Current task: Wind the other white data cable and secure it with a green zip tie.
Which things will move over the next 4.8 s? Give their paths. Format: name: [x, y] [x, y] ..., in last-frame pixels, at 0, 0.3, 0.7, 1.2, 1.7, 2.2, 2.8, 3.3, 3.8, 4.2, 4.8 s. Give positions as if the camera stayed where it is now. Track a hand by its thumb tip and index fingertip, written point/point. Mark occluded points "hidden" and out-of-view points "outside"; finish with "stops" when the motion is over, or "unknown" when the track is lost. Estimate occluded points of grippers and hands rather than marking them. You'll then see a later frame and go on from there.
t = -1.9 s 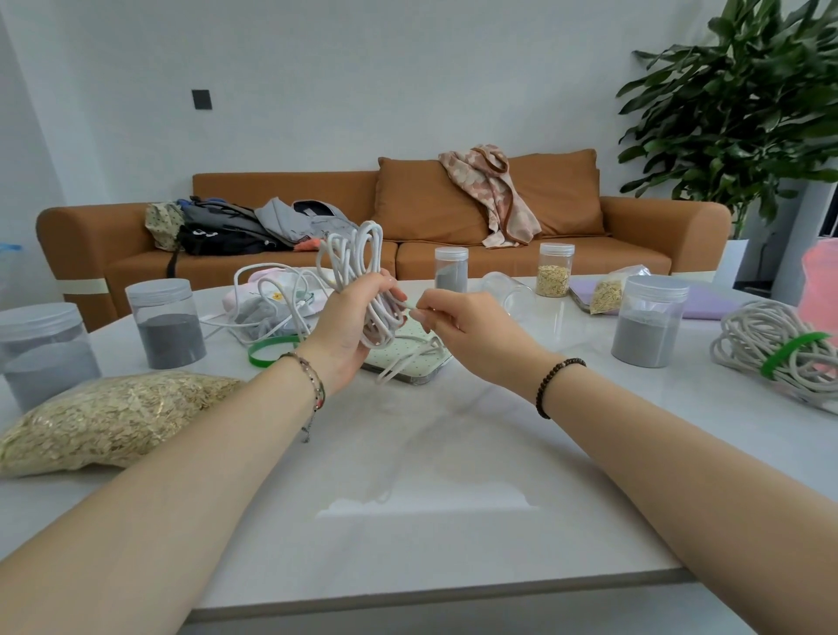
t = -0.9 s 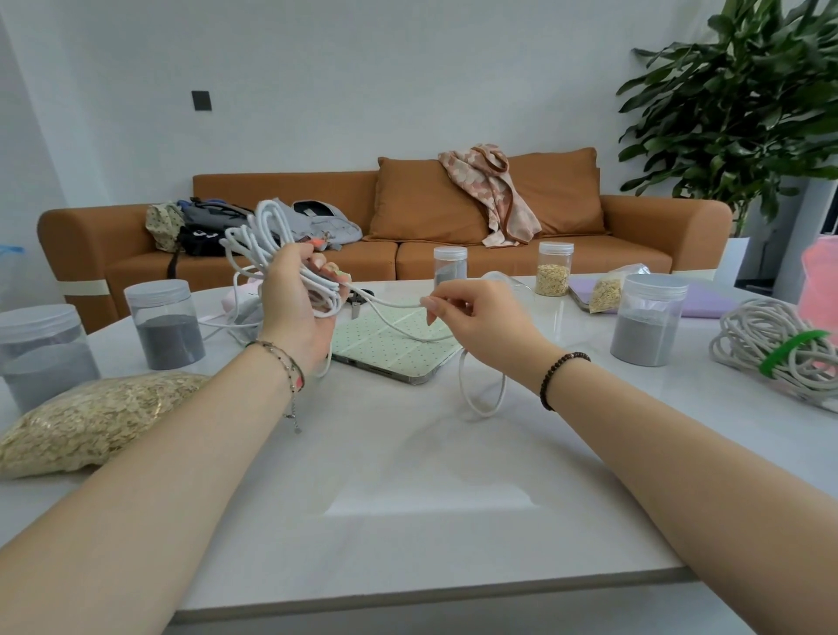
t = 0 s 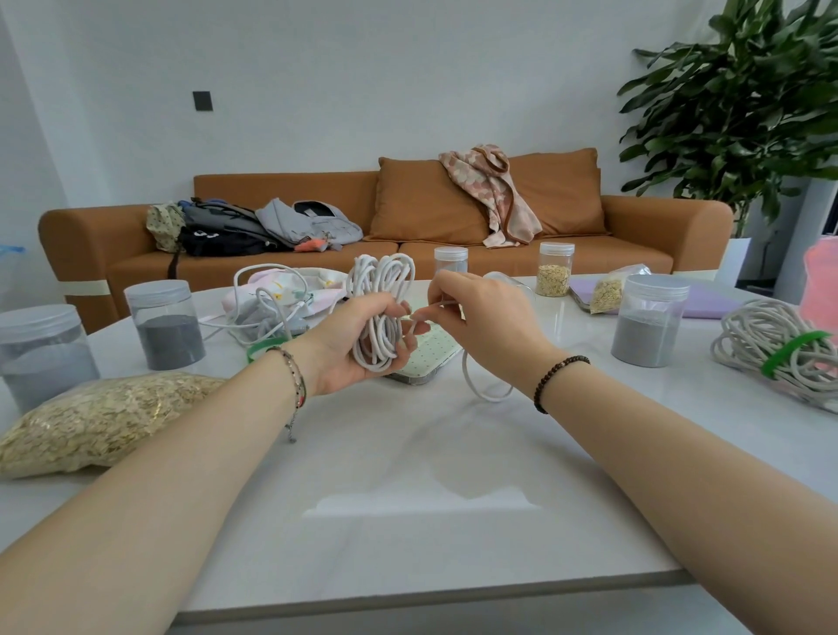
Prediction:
white data cable: [380, 308] [369, 296] [359, 292] [388, 307] [395, 316] [309, 263] [361, 272] [371, 277] [312, 257] [369, 287] [375, 279]
left hand: [407, 317]/[412, 313] [394, 312]/[398, 301] [384, 301]/[394, 291] [412, 327]/[407, 325] [430, 328]/[411, 329] [338, 254]/[324, 266] [392, 277]/[376, 288] [397, 288]/[388, 293] [350, 268]/[349, 279] [406, 298]/[410, 289] [408, 286]/[425, 271]
right hand: [417, 307]/[440, 306] [426, 311]/[450, 307] [452, 279]/[452, 289] [451, 276]/[451, 286] [445, 275]/[450, 291] [443, 314]/[433, 309] [416, 323]/[414, 313] [426, 297]/[430, 311] [425, 310]/[434, 318] [441, 277]/[445, 284] [420, 290]/[426, 293]

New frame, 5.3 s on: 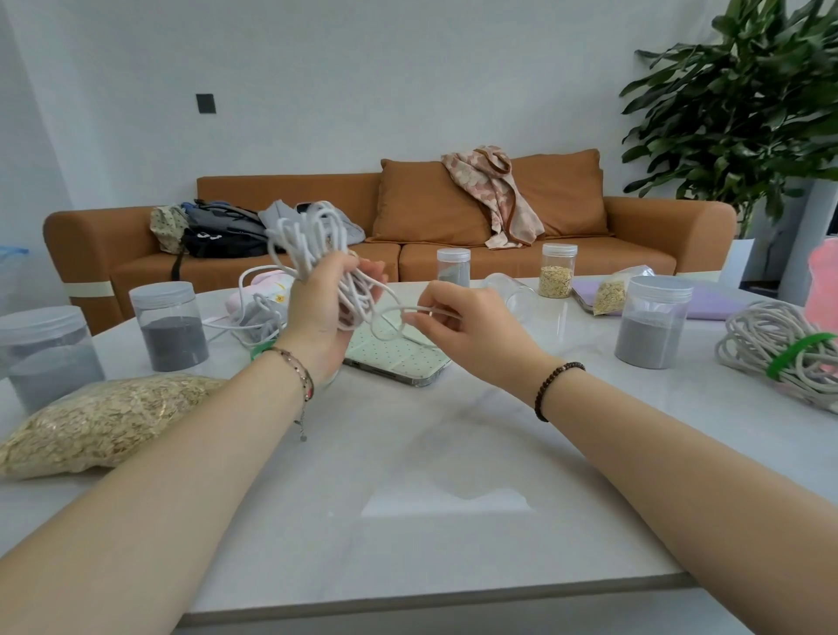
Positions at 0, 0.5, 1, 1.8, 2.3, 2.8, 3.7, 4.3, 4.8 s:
white data cable: [325, 262] [355, 279] [366, 298] [376, 296] [394, 306] [394, 305] [405, 319] [395, 310] [405, 320]
left hand: [360, 266]/[366, 264] [386, 282]/[378, 285] [395, 305]/[401, 303] [404, 318]/[426, 297] [421, 327]/[446, 310] [405, 334]/[429, 317] [421, 352]/[442, 331] [409, 344]/[425, 325] [434, 351]/[436, 343]
right hand: [408, 314]/[431, 324] [410, 309]/[424, 330] [410, 309]/[420, 325] [423, 302]/[425, 318] [424, 296]/[420, 303] [435, 312]/[433, 272] [477, 303]/[433, 290] [458, 294]/[422, 271] [472, 298]/[427, 239]

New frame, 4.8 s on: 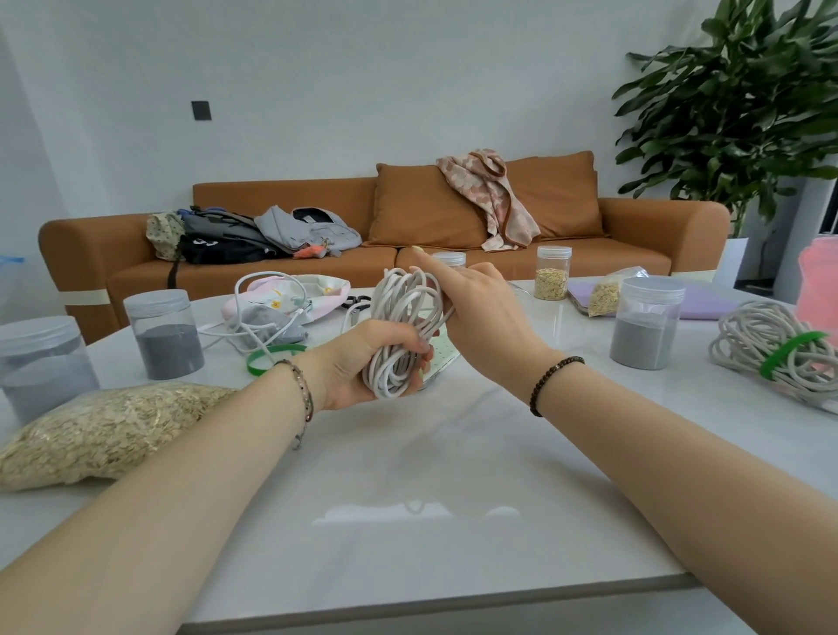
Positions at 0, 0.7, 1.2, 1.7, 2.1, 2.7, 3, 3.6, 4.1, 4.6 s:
white data cable: [399, 325] [417, 330] [376, 276] [353, 284] [362, 288] [306, 274] [243, 268] [358, 288] [372, 307] [331, 283]
left hand: [428, 356]/[430, 347] [431, 367]/[423, 363] [411, 302]/[413, 295] [392, 287]/[401, 284] [403, 280]/[407, 295] [347, 269]/[341, 287] [286, 259]/[271, 265] [394, 307]/[387, 299] [402, 329]/[401, 322] [368, 293]/[366, 287]
right hand: [466, 302]/[420, 244] [455, 318]/[433, 320] [452, 281]/[446, 277] [418, 289]/[416, 296] [405, 303]/[412, 310] [395, 320]/[412, 343] [394, 321]/[400, 342] [408, 327]/[396, 334] [405, 329]/[431, 327] [427, 286]/[439, 307]

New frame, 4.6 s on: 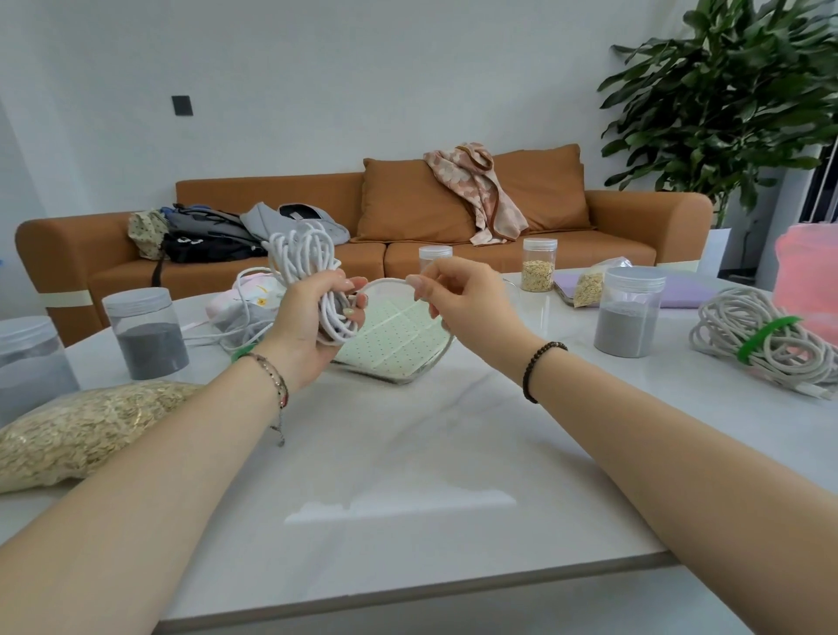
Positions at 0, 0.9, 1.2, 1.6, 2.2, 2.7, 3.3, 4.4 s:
white data cable: [314, 278] [373, 305] [345, 281] [222, 261] [352, 287] [300, 273] [363, 298] [294, 276]
left hand: [352, 287]/[350, 281] [400, 329]/[403, 330] [383, 297]/[382, 289] [273, 262]/[249, 260] [388, 304]/[399, 301] [345, 277]/[346, 270] [397, 319]/[406, 303] [336, 271]/[326, 276]
right hand: [411, 278]/[423, 300] [406, 290]/[421, 303] [404, 285]/[434, 305] [399, 289]/[430, 311] [438, 291]/[418, 272] [420, 269]/[423, 295] [405, 290]/[417, 305] [402, 328]/[404, 339]

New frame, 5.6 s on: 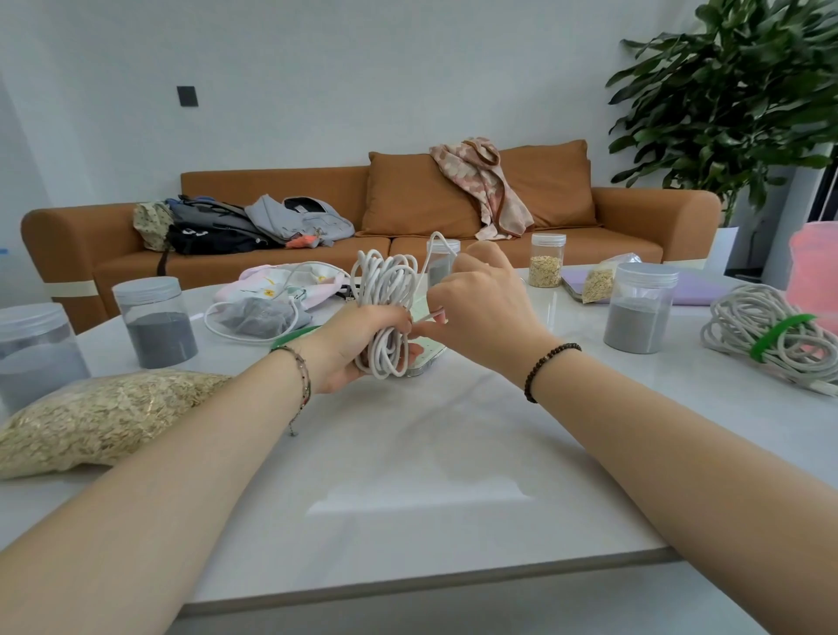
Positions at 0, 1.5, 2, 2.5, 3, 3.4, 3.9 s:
white data cable: [386, 308] [389, 302] [370, 275] [368, 275] [325, 271] [350, 270] [220, 272]
left hand: [412, 330]/[413, 324] [413, 336]/[431, 322] [410, 293]/[407, 290] [421, 259]/[408, 288] [348, 241]/[379, 271] [394, 269]/[389, 287] [249, 245]/[260, 257]
right hand: [410, 327]/[452, 325] [465, 230]/[454, 268] [446, 262]/[428, 285] [412, 287]/[411, 311] [396, 302]/[407, 329] [395, 305]/[405, 327] [398, 309]/[427, 334]

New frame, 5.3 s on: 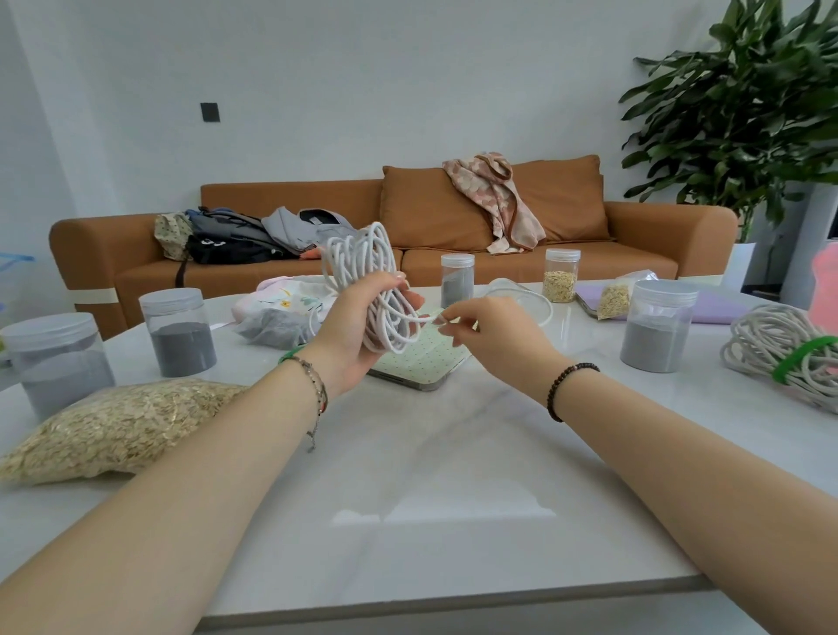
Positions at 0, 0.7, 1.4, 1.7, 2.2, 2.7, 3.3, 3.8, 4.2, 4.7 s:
white data cable: [369, 285] [395, 317] [360, 292] [307, 273] [360, 268] [362, 271] [384, 292] [402, 305] [376, 289] [360, 282]
left hand: [403, 281]/[408, 289] [439, 332]/[435, 328] [400, 300]/[401, 290] [349, 274]/[341, 272] [406, 273]/[403, 256] [406, 283]/[405, 264] [428, 311]/[434, 293] [434, 333]/[440, 321] [411, 312]/[416, 289] [398, 294]/[405, 281]
right hand: [443, 322]/[437, 325] [437, 313]/[439, 318] [443, 294]/[477, 323] [460, 279]/[499, 316] [427, 320]/[431, 328] [418, 348]/[424, 363] [449, 287]/[457, 310] [434, 305]/[448, 330] [424, 292]/[424, 327] [409, 313]/[424, 327]

